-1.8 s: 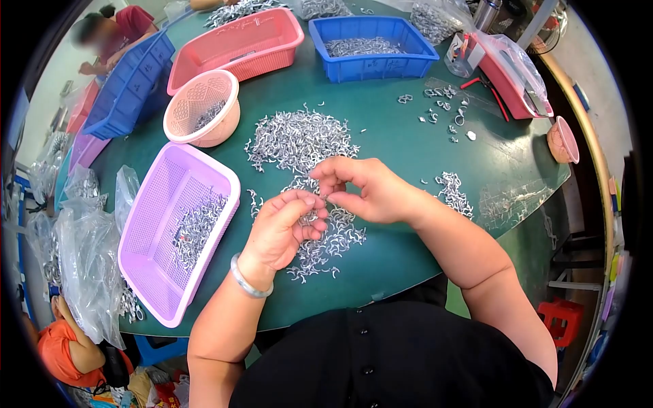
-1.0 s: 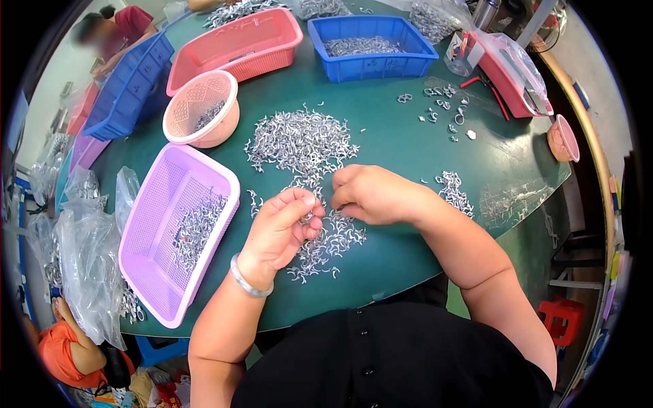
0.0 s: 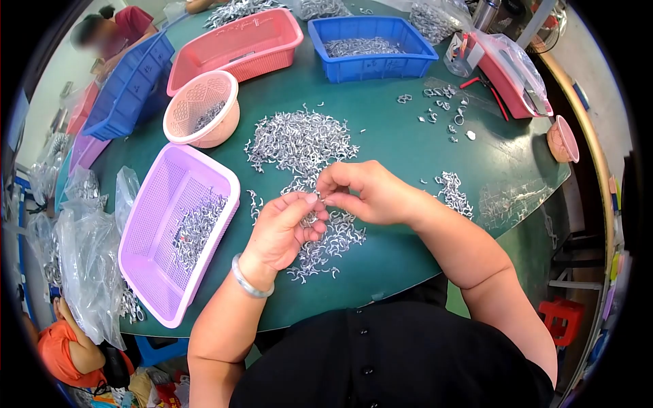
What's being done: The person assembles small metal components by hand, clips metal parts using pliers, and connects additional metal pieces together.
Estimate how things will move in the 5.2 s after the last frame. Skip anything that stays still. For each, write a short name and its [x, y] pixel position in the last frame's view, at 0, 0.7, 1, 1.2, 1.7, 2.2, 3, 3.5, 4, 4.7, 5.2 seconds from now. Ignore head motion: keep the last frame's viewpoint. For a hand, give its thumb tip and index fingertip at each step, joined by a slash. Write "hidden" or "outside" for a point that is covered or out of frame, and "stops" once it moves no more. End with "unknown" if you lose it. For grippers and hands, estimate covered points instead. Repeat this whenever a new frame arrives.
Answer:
small metal clasp parts: [311, 212] [309, 212] [307, 210] [305, 209] [299, 210] [260, 202] hidden hidden hidden [401, 150] [416, 153]
left hand: [311, 196]/[318, 203] [308, 198]/[312, 203] [305, 197]/[309, 200] [303, 195]/[306, 198] [300, 194]/[302, 199] [255, 182]/[260, 188] [167, 200]/[173, 197] [216, 168]/[227, 176] [299, 140]/[304, 142] [390, 143]/[397, 143] [407, 150]/[417, 153]
right hand: [330, 203]/[324, 193] [347, 215]/[346, 212] [345, 208]/[344, 207] [340, 213]/[339, 210] [338, 211]/[340, 210] [335, 208]/[336, 205] [337, 203]/[338, 201] [338, 203]/[337, 200] [344, 204]/[344, 200] [346, 207]/[334, 206] [334, 209]/[321, 203]

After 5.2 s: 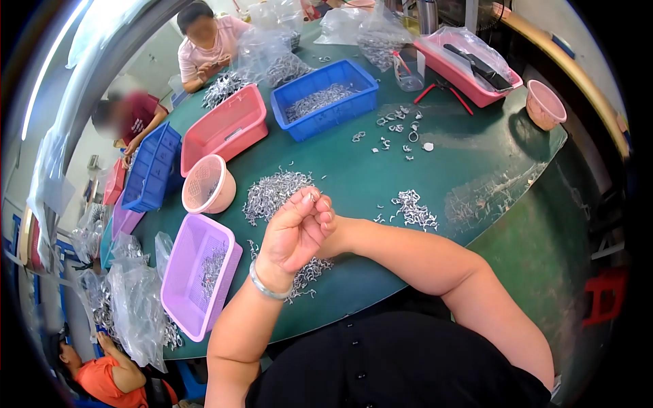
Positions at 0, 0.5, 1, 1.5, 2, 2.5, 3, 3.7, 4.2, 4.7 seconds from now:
small metal clasp parts: [312, 196] [312, 197] [310, 199] [284, 207] [280, 216] [278, 222] stops
left hand: [305, 196]/[313, 196] [307, 200]/[309, 197] [308, 201]/[316, 193] [273, 207]/[281, 204] [274, 221]/[276, 215] [276, 227]/[274, 222] [269, 224]/[273, 226] [273, 224]/[276, 225] [273, 227]/[274, 225] [275, 229]/[275, 227]
right hand: [299, 244]/[290, 242] [304, 246]/[294, 243] [305, 246]/[301, 245] [300, 203]/[289, 203] [285, 222]/[286, 216] [286, 223]/[285, 220] [285, 222]/[280, 223] [285, 226]/[283, 225] stops

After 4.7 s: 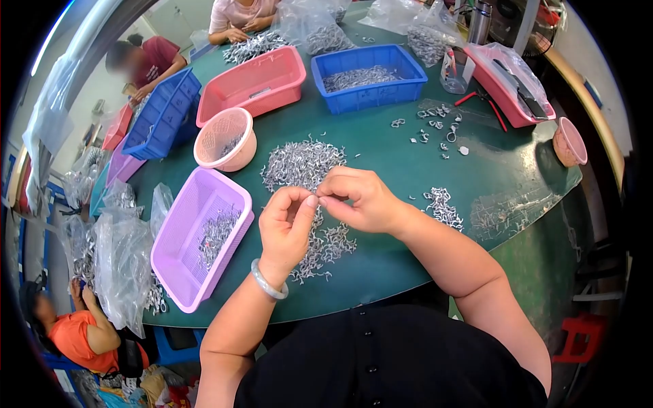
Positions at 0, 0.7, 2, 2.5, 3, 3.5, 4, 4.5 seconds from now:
red-handled pliers: [485, 99] [485, 99] [485, 99] [485, 99] [483, 90] [396, 111] [358, 179] [353, 211]
small metal clasp parts: [316, 197] [309, 203] hidden hidden hidden hidden hidden [277, 188]
left hand: [311, 200]/[311, 197] [302, 201]/[308, 206] [306, 205]/[311, 204] [320, 205]/[324, 210] [323, 198]/[326, 199] [358, 147]/[365, 151] [337, 199]/[344, 203] [271, 193]/[280, 192]
right hand: [325, 203]/[325, 199] [333, 201]/[323, 189] [349, 209]/[341, 203] [497, 115]/[498, 113] [498, 111]/[501, 108] [427, 150]/[427, 158] [340, 235]/[330, 247] [358, 245]/[358, 230]

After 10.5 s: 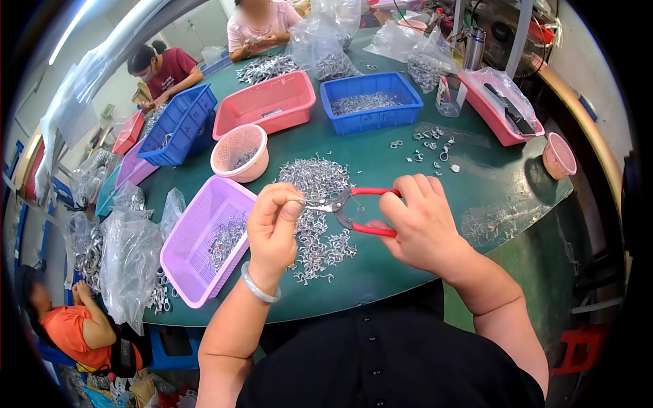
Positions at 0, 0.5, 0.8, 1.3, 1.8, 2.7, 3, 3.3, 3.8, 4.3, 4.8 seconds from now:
red-handled pliers: [355, 207] [429, 161] [455, 169] [453, 170] [452, 172] [365, 226] [366, 225] [367, 226] [386, 195] [460, 173] [447, 183]
small metal clasp parts: [304, 203] [282, 192] [279, 187] [275, 185] hidden hidden hidden hidden hidden hidden [258, 208]
left hand: [297, 203]/[299, 203] [276, 194]/[284, 197] [275, 190]/[284, 193] [271, 190]/[281, 193] [273, 191]/[282, 202] [315, 224]/[317, 239] [319, 226]/[320, 241] [320, 229]/[321, 242] [301, 215]/[307, 224] [273, 203]/[282, 208] [252, 213]/[259, 212]
right hand: [380, 225]/[390, 210] [435, 184]/[453, 177] [457, 184]/[475, 178] [454, 188]/[472, 179] [458, 189]/[472, 177] [396, 239]/[399, 203] [397, 240]/[400, 201] [398, 242]/[401, 203] [409, 212]/[418, 176] [464, 186]/[479, 171] [447, 178]/[455, 160]

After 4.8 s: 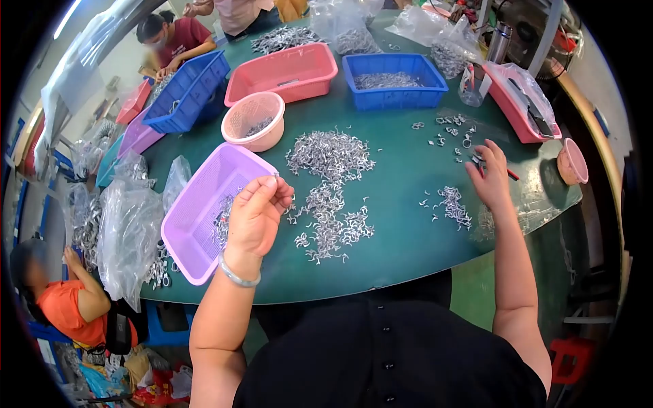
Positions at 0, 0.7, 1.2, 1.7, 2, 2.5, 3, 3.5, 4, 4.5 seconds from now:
small metal clasp parts: [276, 177] [324, 190] [329, 197] [331, 197] [331, 197] [332, 200] [335, 203] hidden hidden hidden
small curved metal lever: hidden hidden hidden hidden [336, 199] [337, 201] [352, 195] hidden hidden hidden
small curved metal piece: hidden hidden hidden hidden hidden hidden hidden [366, 197] [366, 196] [356, 186]
left hand: [269, 183]/[277, 182] [316, 196]/[325, 199] [325, 201]/[331, 202] [322, 199]/[327, 199] [322, 198]/[329, 197] [326, 203]/[332, 201] [330, 206]/[337, 209] [327, 207]/[330, 209] [342, 187]/[346, 187] [351, 204]/[354, 197]
right hand: [470, 166]/[479, 149] [338, 189]/[327, 182] [334, 193]/[330, 194] [338, 195]/[331, 194] [340, 198]/[335, 195] [342, 199]/[339, 200] [359, 196]/[356, 195] [456, 192]/[457, 191] [371, 197]/[370, 194] [362, 191]/[366, 189]

